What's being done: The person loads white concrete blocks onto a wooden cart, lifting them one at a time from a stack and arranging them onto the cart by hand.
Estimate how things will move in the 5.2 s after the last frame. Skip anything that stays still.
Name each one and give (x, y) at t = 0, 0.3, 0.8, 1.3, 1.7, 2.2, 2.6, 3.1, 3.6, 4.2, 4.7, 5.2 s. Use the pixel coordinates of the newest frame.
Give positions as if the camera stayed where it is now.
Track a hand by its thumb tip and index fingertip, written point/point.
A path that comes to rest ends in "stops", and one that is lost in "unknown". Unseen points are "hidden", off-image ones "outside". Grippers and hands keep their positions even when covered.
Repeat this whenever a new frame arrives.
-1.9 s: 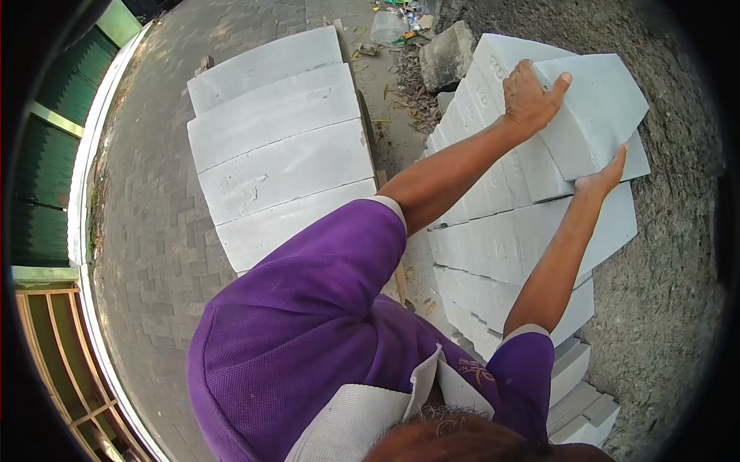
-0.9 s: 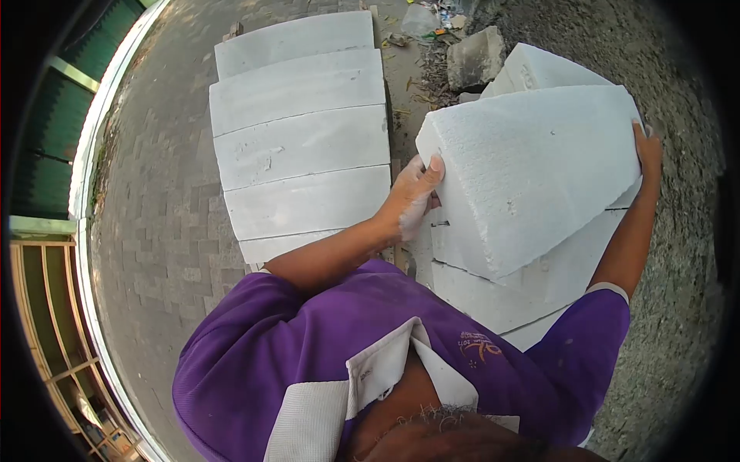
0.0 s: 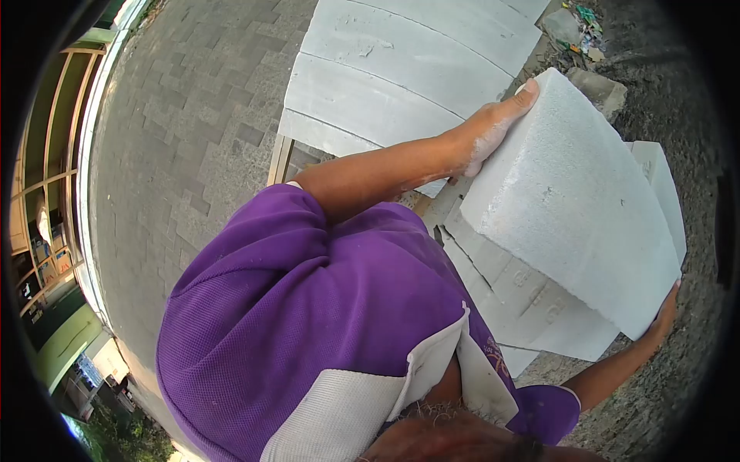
white concrete block: (578, 202) (559, 191) (417, 78) outside outside outside outside stops
left hand: (533, 88)/(543, 121) (473, 46)/(508, 83) outside outside outside outside outside outside outside (250, 179)/(242, 185) (289, 113)/(287, 118) (308, 158)/(299, 158)
right hand: (678, 279)/(660, 285) (670, 280)/(655, 294) (587, 161)/(578, 194) (576, 9)/(568, 23) outside/(566, 1) outside/(558, 12) outside outside outside (385, 239)/(395, 243) (455, 185)/(472, 186) (536, 359)/(523, 342)

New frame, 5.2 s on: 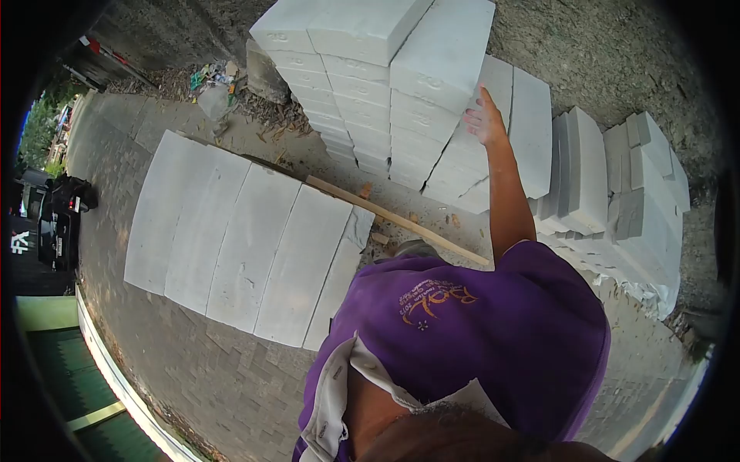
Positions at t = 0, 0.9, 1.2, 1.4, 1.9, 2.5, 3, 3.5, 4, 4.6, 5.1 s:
white concrete block with a small hole: (446, 49) (442, 58) (458, 67) (456, 86) (444, 52) (445, 50) (458, 57) (463, 63) (451, 82) (419, 131) (420, 123)
left hand: (343, 329)/(345, 336) (334, 294)/(329, 299) (338, 293)/(337, 298) (332, 275)/(330, 279) (350, 154)/(342, 154) (425, 82)/(386, 73) (444, 91)/(406, 85) (440, 77)/(435, 102) (403, 118)/(403, 133) (336, 192)/(346, 201) (333, 203)/(348, 194)
right hand: (484, 84)/(481, 101) (463, 84)/(479, 83) (463, 82)/(474, 81) (463, 83)/(474, 80) (489, 71)/(487, 77) (469, 60)/(483, 54) (489, 63)/(495, 63) (497, 68)/(489, 71) (483, 104)/(471, 111) (475, 37)/(492, 29) (469, 21)/(463, 33)

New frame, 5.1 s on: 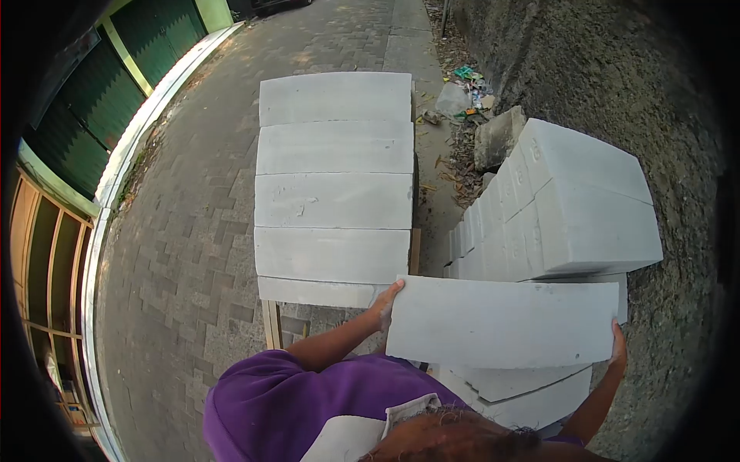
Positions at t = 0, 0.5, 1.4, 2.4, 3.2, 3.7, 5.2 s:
white concrete block with a small hole: (504, 323) (467, 318) (296, 176) (282, 149) (285, 150) (284, 153) (292, 172)
left hand: (403, 278)/(416, 285) (361, 253)/(380, 268) (232, 243)/(255, 247) (232, 218)/(253, 217) (236, 216)/(254, 222) (246, 215)/(243, 213) (249, 232)/(263, 241)
right hand: (614, 318)/(602, 316) (583, 323)/(575, 320) (294, 96)/(308, 91) (279, 69)/(291, 72) (284, 72)/(294, 73) (283, 73)/(295, 73) (288, 82)/(298, 80)

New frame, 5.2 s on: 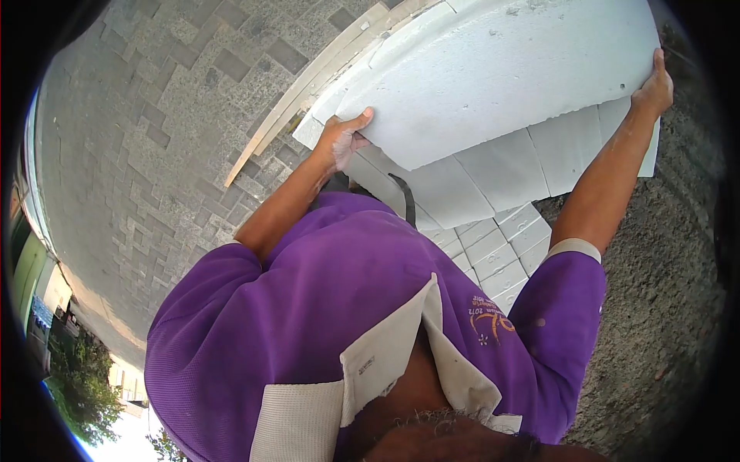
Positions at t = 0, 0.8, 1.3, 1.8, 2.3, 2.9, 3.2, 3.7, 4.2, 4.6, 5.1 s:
white concrete block with a small hole: (503, 75) (488, 66) (474, 73) (472, 70) (460, 83) (476, 67) (473, 74) (465, 76) stops
left hand: (368, 106)/(370, 113) (324, 101)/(345, 111) (322, 110)/(312, 100) (314, 114)/(326, 113) (315, 117)/(325, 116) (315, 115)/(328, 114) (317, 113)/(331, 109) (312, 126)/(307, 108) (470, 224)/(447, 175) (455, 273)/(459, 249) (521, 302)/(526, 283)
right hand: (654, 50)/(653, 56) (634, 51)/(630, 62) (611, 52)/(611, 66) (612, 52)/(613, 66) (610, 52)/(610, 61) (615, 54)/(610, 63) (625, 75)/(627, 82) (497, 281)/(498, 269) (484, 380)/(484, 381) (517, 364)/(522, 370) (515, 357)/(521, 365)

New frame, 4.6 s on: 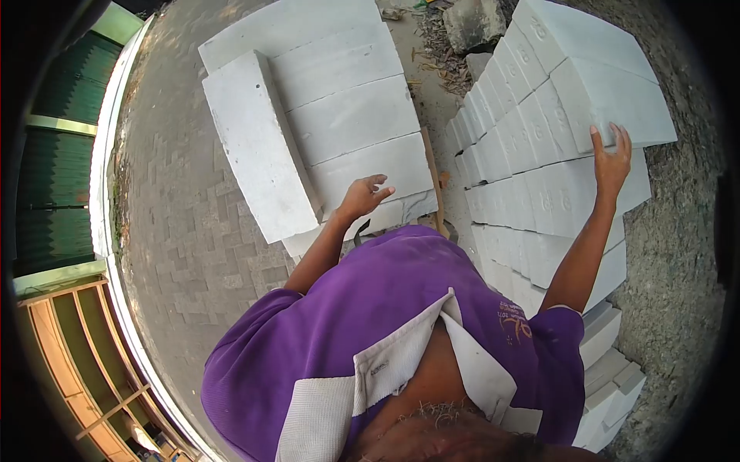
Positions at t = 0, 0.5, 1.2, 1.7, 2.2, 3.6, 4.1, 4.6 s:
white concrete block: (619, 104) (619, 104) (620, 109) (622, 124) (621, 123) (564, 144) stops
left hand: (392, 188)/(381, 177) (431, 113)/(424, 106) (577, 80)/(562, 92) (593, 100)/(566, 104) (602, 110)/(575, 101) (503, 155)/(495, 148) (471, 150)/(483, 151) (458, 133)/(483, 130)
right hand: (595, 131)/(614, 125) (594, 136)/(611, 127) (602, 145)/(619, 129) (624, 174)/(633, 173) (629, 166)/(607, 167) (660, 144)/(670, 150) (659, 109)/(662, 124) (658, 102)/(664, 121)

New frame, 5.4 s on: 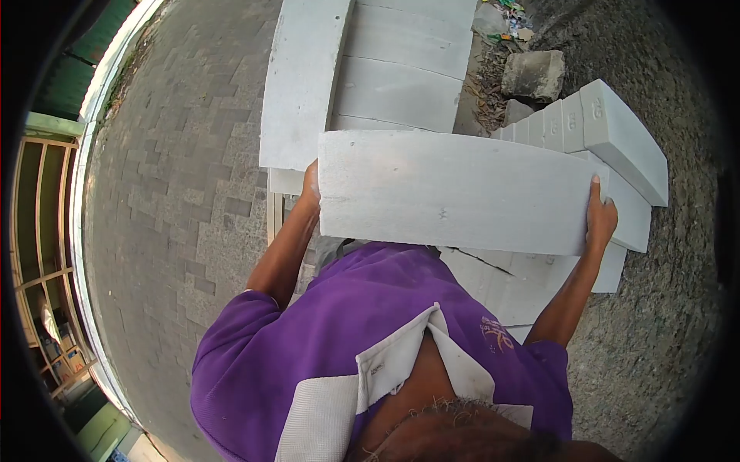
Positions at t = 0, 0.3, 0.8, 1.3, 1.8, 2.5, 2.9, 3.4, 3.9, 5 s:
white concrete block: (457, 193) (390, 156) (374, 83) (372, 76) (363, 91) (357, 99) (362, 99) (359, 75) (371, 82) (415, 101)
left hand: (331, 155)/(349, 156) (283, 193)/(297, 182) (332, 182)/(342, 172) (329, 177)/(343, 173) (327, 162)/(340, 169) (342, 161)/(335, 162) (341, 162)/(347, 168) (346, 162)/(353, 170) (345, 160)/(356, 181) (489, 98)/(486, 122)
right hand: (595, 177)/(603, 204) (505, 80)/(529, 101) (378, 1)/outside outside (374, 3)/outside (397, 2)/(416, 12) (405, 0)/(418, 8) outside/(415, 4) (425, 39)/(438, 47) (569, 292)/(571, 296)

